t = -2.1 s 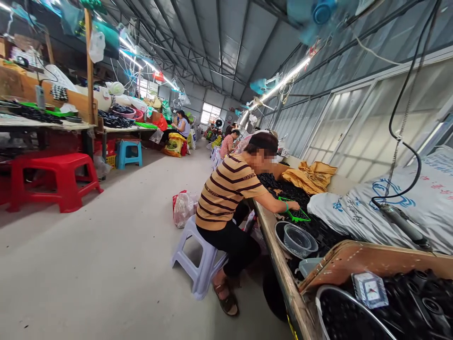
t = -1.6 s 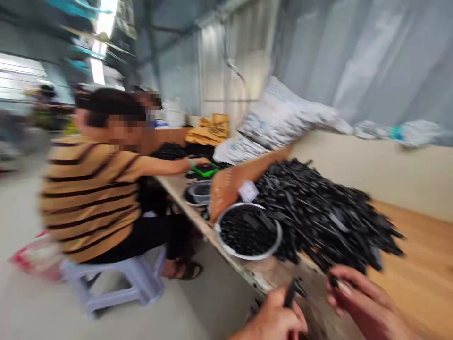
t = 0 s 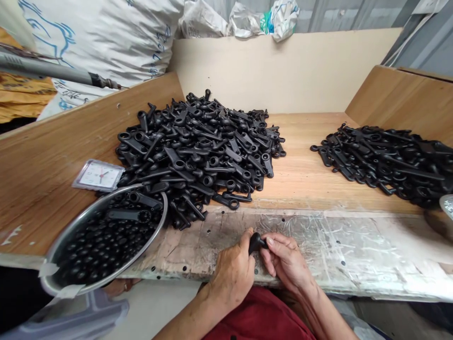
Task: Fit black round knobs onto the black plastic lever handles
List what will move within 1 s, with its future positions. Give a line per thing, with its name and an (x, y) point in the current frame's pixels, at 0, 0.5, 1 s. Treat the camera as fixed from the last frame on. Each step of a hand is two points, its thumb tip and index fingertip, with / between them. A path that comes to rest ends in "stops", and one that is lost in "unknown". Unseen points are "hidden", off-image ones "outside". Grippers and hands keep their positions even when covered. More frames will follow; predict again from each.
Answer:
left hand: (246, 254)/(251, 230) (243, 249)/(252, 223) (243, 243)/(251, 221)
right hand: (267, 238)/(259, 240) (270, 234)/(266, 244) (268, 228)/(263, 239)

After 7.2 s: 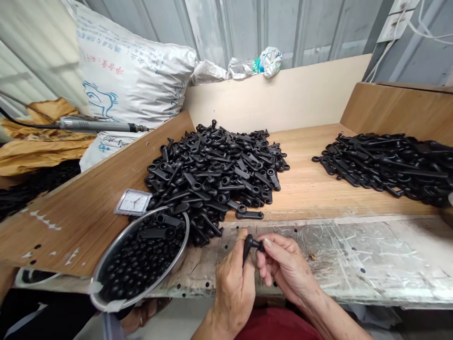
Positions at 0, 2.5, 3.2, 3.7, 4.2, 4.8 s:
black plastic lever handle: (247, 249) (342, 154) hidden hidden hidden hidden
black plastic lever handle: (153, 233) (153, 233) (153, 233) (153, 233) (139, 251) (110, 287)
right hand: (263, 241)/(257, 246) (333, 154)/(333, 152) (220, 223)/(227, 235) (205, 183)/(206, 181) (145, 244)/(146, 244) (103, 283)/(109, 266)

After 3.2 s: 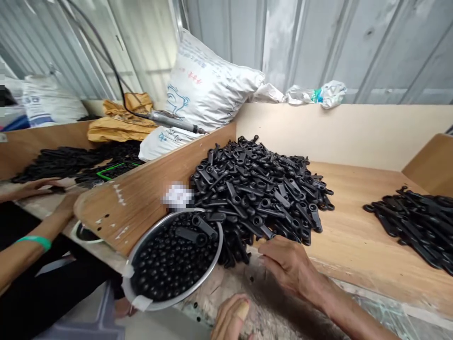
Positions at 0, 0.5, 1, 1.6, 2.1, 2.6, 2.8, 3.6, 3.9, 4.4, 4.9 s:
black plastic lever handle: (190, 235) (190, 235) (180, 251) (159, 284) outside outside outside (285, 330) (310, 338) (293, 318) (300, 334)
black round knob: hidden hidden hidden hidden hidden hidden hidden (329, 332) outside (327, 330) outside
right hand: (265, 253)/(268, 269) (250, 200)/(250, 197) (182, 243)/(181, 242) (156, 280)/(163, 262) outside (174, 268)/(163, 270) (181, 261)/(176, 267) outside/(316, 318) outside/(351, 331) (332, 332)/(315, 318) outside/(314, 329)

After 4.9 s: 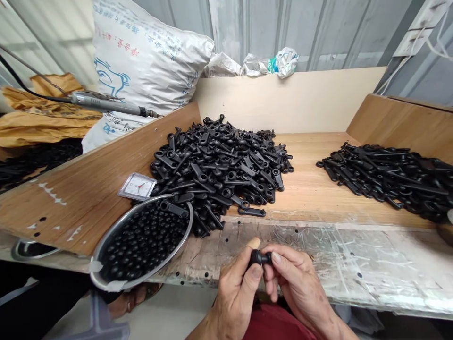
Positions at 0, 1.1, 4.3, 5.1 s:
left hand: (256, 264)/(262, 242) (271, 273)/(276, 285) unknown
right hand: (271, 254)/(260, 253) (261, 234)/(254, 223) (157, 256)/(156, 266) unknown

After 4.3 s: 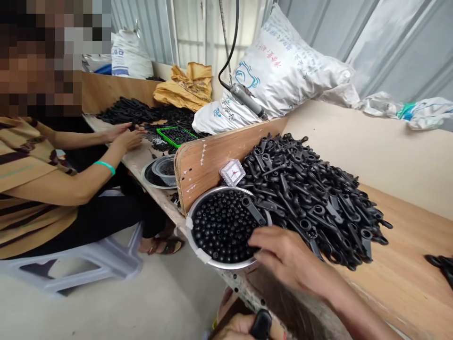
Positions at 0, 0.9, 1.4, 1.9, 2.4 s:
black round knob: hidden hidden hidden (427, 313) outside

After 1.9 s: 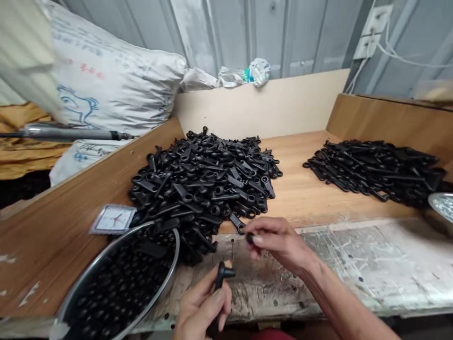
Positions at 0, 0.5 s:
black round knob: (251, 238) (266, 261)
right hand: (247, 239)/(241, 233) (270, 266)/(263, 253)

